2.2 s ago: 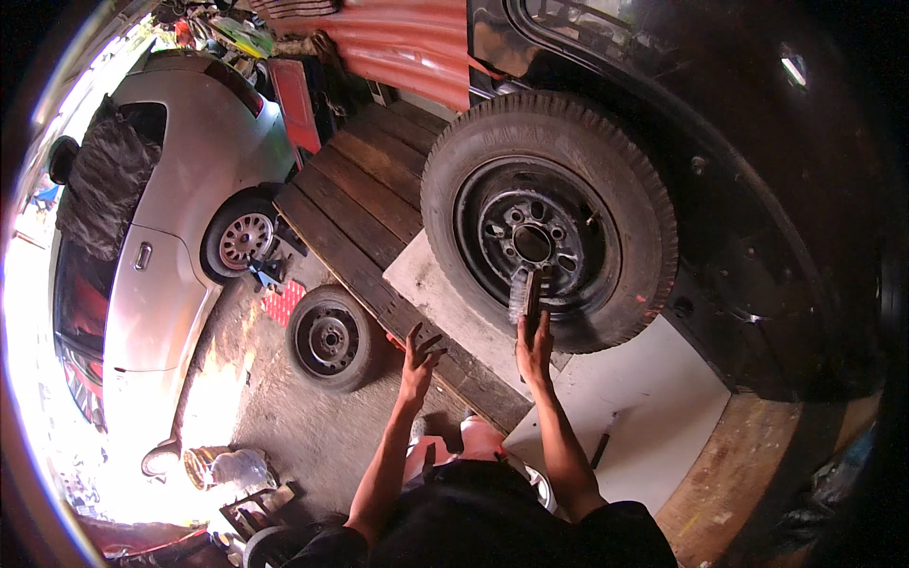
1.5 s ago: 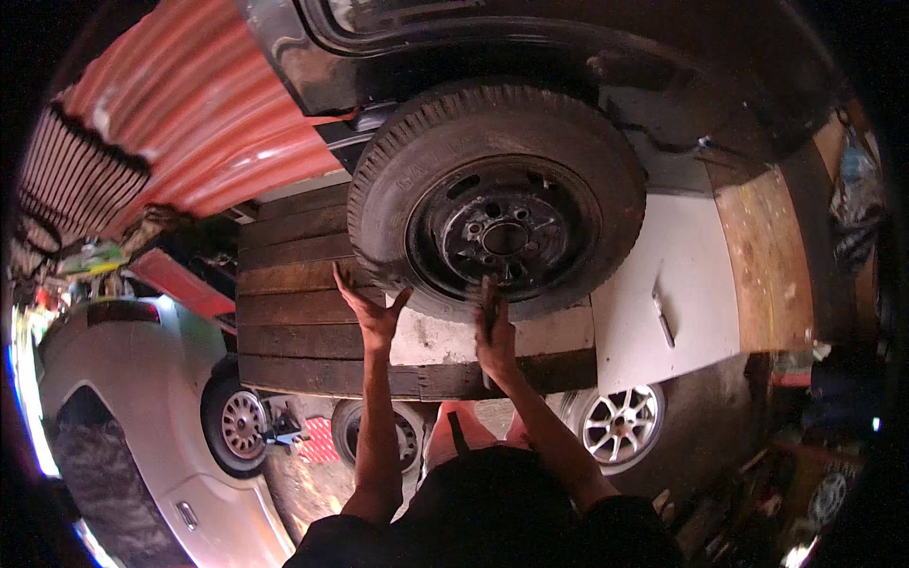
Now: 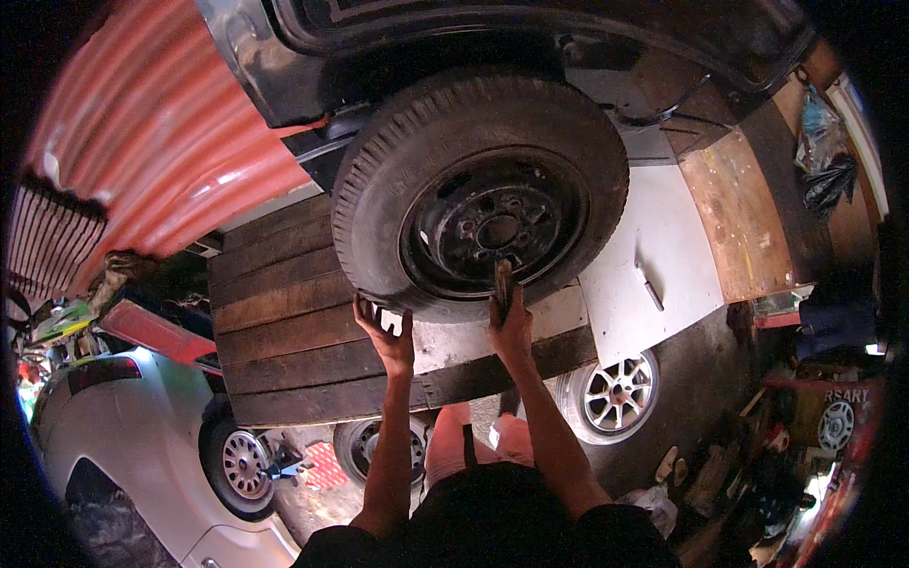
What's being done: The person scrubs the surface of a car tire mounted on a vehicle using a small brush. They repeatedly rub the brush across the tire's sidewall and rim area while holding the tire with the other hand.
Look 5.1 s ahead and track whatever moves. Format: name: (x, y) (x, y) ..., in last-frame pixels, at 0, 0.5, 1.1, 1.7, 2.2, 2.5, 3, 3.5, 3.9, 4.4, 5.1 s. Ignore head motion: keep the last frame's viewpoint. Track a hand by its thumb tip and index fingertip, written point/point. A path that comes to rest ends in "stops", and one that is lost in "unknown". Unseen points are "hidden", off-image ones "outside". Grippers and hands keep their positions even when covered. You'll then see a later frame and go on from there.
wooden-handled scrub brush: (503, 288) (502, 270) (490, 267) (485, 288) (495, 291) (491, 284) (482, 272) (483, 317) (486, 279) (489, 279) (527, 293)
left hand: (411, 314)/(357, 295) (456, 356)/(404, 348) (492, 388)/(447, 392) (493, 396)/(453, 398) (486, 403)/(442, 412) (486, 396)/(440, 408) (487, 398)/(441, 406) (484, 393)/(437, 404) (483, 393)/(436, 400) (482, 400)/(436, 409) (493, 389)/(445, 394)
right hand: (493, 297)/(514, 277) (493, 277)/(505, 264) (488, 289)/(494, 273) (492, 306)/(492, 287) (495, 306)/(499, 282) (491, 300)/(494, 282) (491, 301)/(489, 280) (494, 328)/(488, 308) (499, 295)/(494, 275) (501, 294)/(496, 273) (530, 312)/(535, 286)

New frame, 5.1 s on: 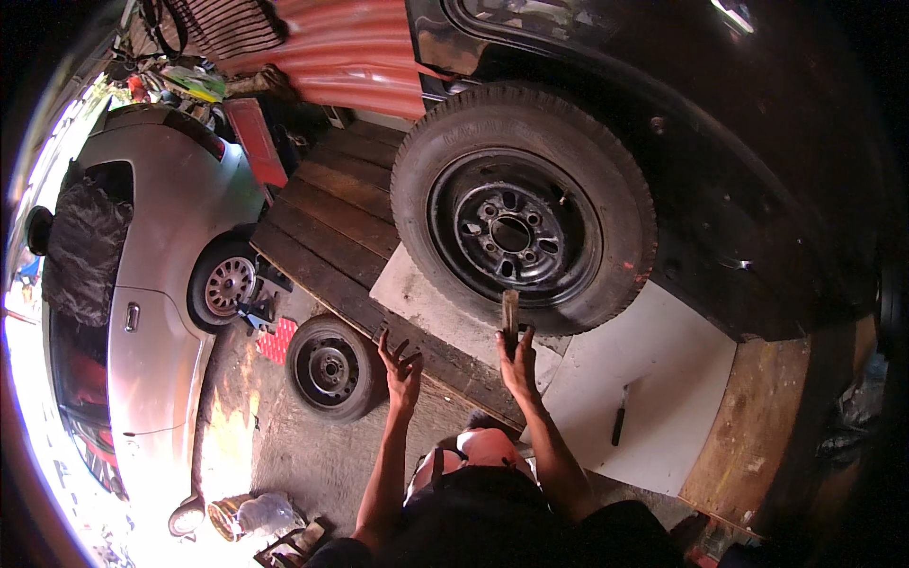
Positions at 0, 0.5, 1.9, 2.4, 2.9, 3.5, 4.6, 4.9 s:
wooden-handled scrub brush: (510, 319) (505, 319) (514, 295) (497, 282) (523, 294) (498, 275) stops
left hand: (419, 361)/(385, 332) (425, 329)/(422, 305) (422, 221)/(403, 172) (427, 224)/(404, 172) (423, 227)/(429, 200) (455, 267)/(471, 224) (451, 252)/(473, 219) (448, 252)/(471, 219)
right hand: (498, 334)/(523, 323) (496, 328)/(509, 320) (495, 283)/(528, 299) (492, 272)/(522, 294) (501, 286)/(536, 298) (490, 279)/(524, 289) (477, 284)/(508, 289) (477, 284)/(507, 285)

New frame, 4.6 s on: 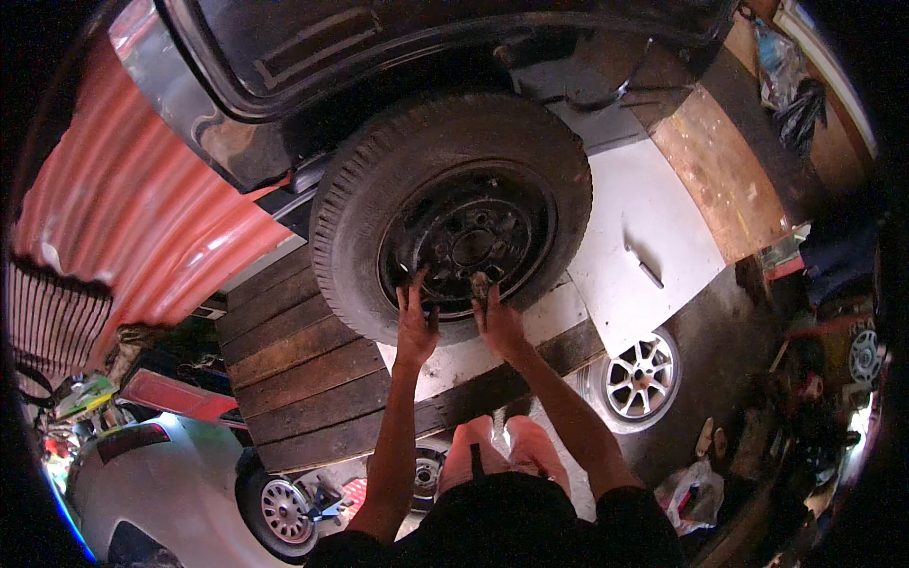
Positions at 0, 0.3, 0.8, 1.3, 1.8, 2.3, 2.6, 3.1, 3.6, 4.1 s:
wooden-handled scrub brush: (480, 294) (473, 289) (474, 299) (498, 294) (484, 294) (517, 289) (507, 291) (564, 303) (567, 255) (534, 219)
left hand: (433, 309)/(424, 268) (433, 311)/(424, 270) (428, 319)/(424, 271) (426, 318)/(426, 270) (427, 316)/(427, 269) (426, 322)/(425, 273) (427, 319)/(427, 269) (434, 316)/(432, 279) (454, 321)/(448, 294) (486, 290)/(468, 246)
right hand: (475, 307)/(496, 284) (472, 306)/(491, 282) (473, 307)/(493, 289) (484, 301)/(500, 281) (477, 304)/(500, 286) (498, 297)/(521, 276) (493, 304)/(509, 288) (554, 310)/(567, 298) (558, 269)/(573, 246) (532, 230)/(539, 198)

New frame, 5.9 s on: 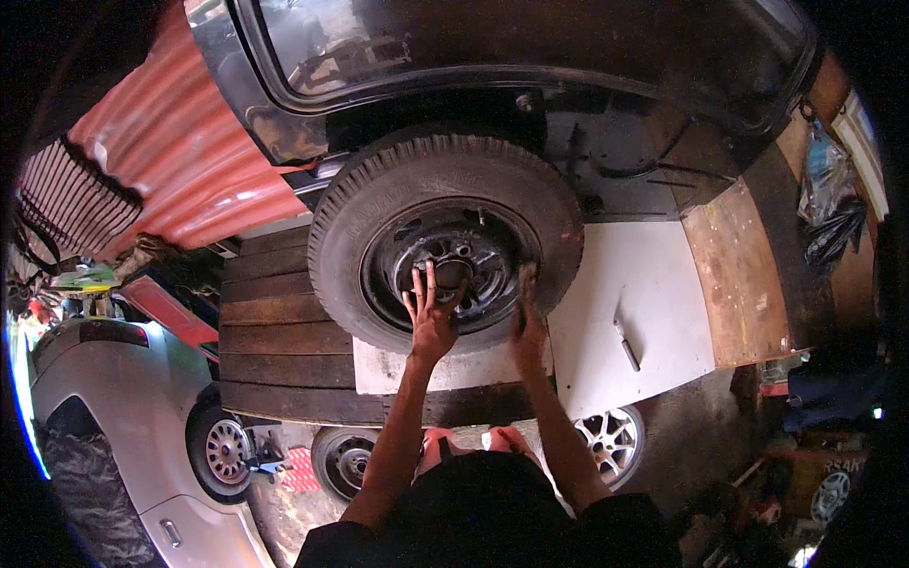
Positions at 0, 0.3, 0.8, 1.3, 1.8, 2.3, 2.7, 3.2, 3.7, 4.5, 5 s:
wooden-handled scrub brush: (525, 290) (526, 275) (520, 294) (520, 293) (516, 297) (505, 317) (556, 267) (518, 243) (516, 238) (506, 243) (504, 235)
left hand: (446, 315)/(468, 285) (442, 309)/(466, 281) (441, 309)/(465, 279) (442, 313)/(466, 282) (442, 312)/(467, 281) (446, 314)/(467, 285) (445, 311)/(468, 280) (460, 306)/(462, 258) (452, 310)/(462, 260) (447, 312)/(452, 264) (445, 312)/(453, 263)
right hand: (518, 305)/(530, 280) (521, 293)/(523, 264) (518, 315)/(523, 286) (514, 312)/(523, 285) (512, 315)/(522, 288) (505, 336)/(510, 310) (556, 286)/(558, 258) (524, 263)/(524, 234) (515, 261)/(519, 231) (512, 279)/(509, 238) (504, 263)/(515, 231)

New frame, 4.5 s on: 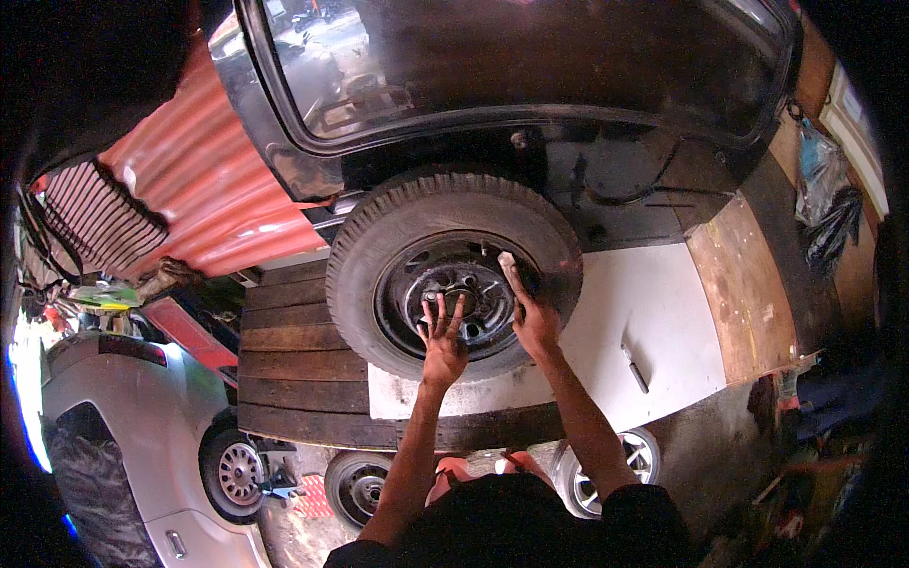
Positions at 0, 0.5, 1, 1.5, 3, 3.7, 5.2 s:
wooden-handled scrub brush: (513, 278) (509, 271) (535, 301) (454, 270) (484, 261) (455, 265) (515, 286)
left hand: (459, 345)/(462, 299) (457, 344)/(463, 298) (456, 342)/(460, 297) (410, 328)/(416, 306) (426, 331)/(429, 283) (433, 327)/(431, 281) (458, 326)/(449, 274)
right hand: (519, 312)/(515, 274) (510, 297)/(520, 266) (523, 321)/(538, 296) (478, 285)/(472, 259) (511, 280)/(495, 253) (490, 277)/(474, 255) (528, 305)/(530, 290)

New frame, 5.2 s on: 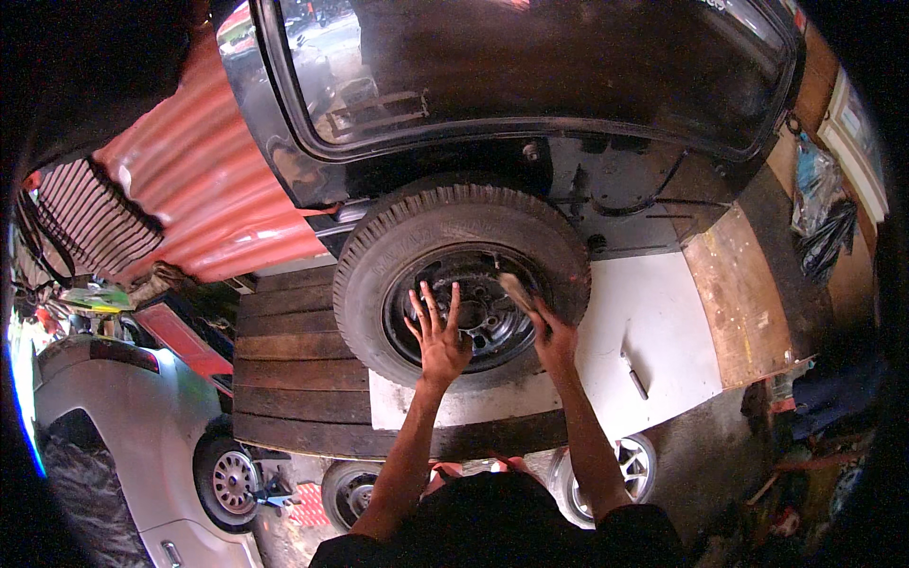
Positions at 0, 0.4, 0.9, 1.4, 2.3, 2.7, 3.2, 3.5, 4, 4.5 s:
wooden-handled scrub brush: (520, 297) (535, 299) (491, 273) (508, 279) (513, 283) (532, 295) (538, 289) (526, 351) (527, 351) (537, 356)
left hand: (463, 337)/(456, 285) (466, 336)/(456, 285) (467, 334)/(455, 285) (465, 335)/(454, 286) (468, 338)/(459, 285) (467, 340)/(464, 287) (467, 341)/(467, 289) (469, 344)/(467, 294) (474, 367)/(473, 319) (498, 375)/(498, 331)
right hand: (533, 315)/(534, 300) (549, 314)/(548, 300) (514, 286)/(507, 266) (526, 293)/(521, 274) (522, 301)/(529, 287) (535, 312)/(541, 302) (541, 314)/(546, 300) (528, 361)/(530, 355) (534, 363)/(538, 351) (542, 371)/(545, 353)

